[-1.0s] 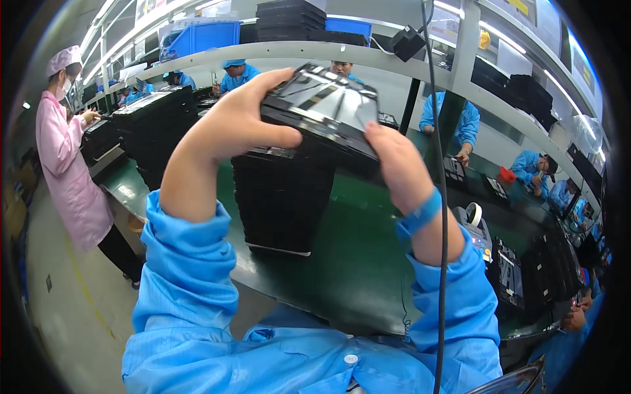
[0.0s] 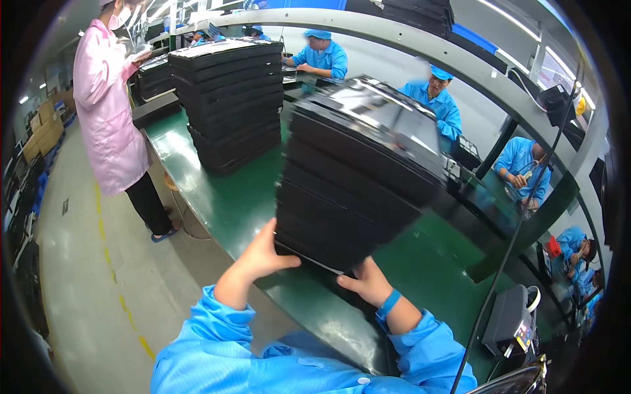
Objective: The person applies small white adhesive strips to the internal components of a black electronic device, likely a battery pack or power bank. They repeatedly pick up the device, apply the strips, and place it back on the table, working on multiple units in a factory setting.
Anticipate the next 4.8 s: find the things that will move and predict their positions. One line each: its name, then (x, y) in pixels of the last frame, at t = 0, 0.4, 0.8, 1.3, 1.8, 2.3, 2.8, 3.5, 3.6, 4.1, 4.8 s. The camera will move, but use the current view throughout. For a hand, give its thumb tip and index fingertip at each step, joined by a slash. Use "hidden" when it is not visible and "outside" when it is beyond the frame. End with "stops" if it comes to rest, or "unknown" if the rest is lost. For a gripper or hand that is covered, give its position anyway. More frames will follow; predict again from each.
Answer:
tall stack of black devices on white base: (345, 182) (269, 124) (310, 153) stops
short stack of black devices: (524, 364) (524, 364) (524, 364) (524, 364) (518, 364) (516, 367) (515, 370) hidden (560, 346) (433, 311) (473, 306)
left hand: (300, 262)/(291, 220) (223, 193)/(214, 173) (205, 184)/(193, 174) (438, 381)/(452, 374) (514, 371)/(503, 356) (511, 373)/(505, 354) (507, 382)/(501, 360) unknown
right hand: (339, 282)/(354, 239) (266, 223)/(285, 185) (268, 277)/(269, 238) (495, 390)/(499, 385) (524, 386)/(518, 382) (525, 382)/(518, 376) (517, 390)/(516, 379) unknown

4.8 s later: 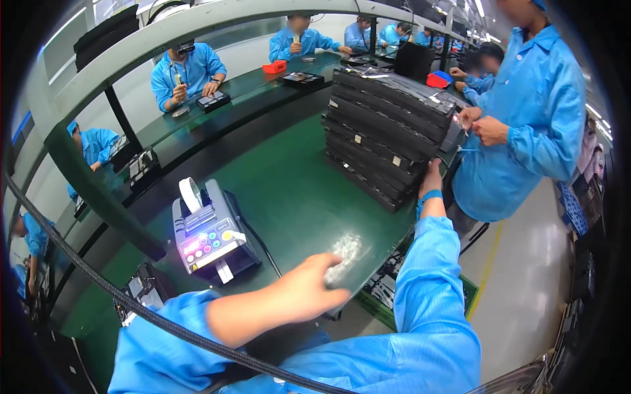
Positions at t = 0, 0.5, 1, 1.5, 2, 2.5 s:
tall stack of black devices with tape tabs: (386, 138) (388, 141) (339, 182) (286, 288) stops
small batch of black devices: hidden hidden hidden (325, 156) (328, 145) (133, 270)
left hand: (344, 294)/(332, 257) (402, 222)/(356, 196) (365, 285)/(310, 251) (287, 206)/(285, 192) (273, 152)/(247, 170) (75, 279)/(105, 259)
right hand: (438, 156)/(422, 156) (431, 164)/(415, 162) (390, 198)/(371, 197) (423, 130)/(382, 136) (409, 99)/(373, 119) (150, 222)/(137, 221)

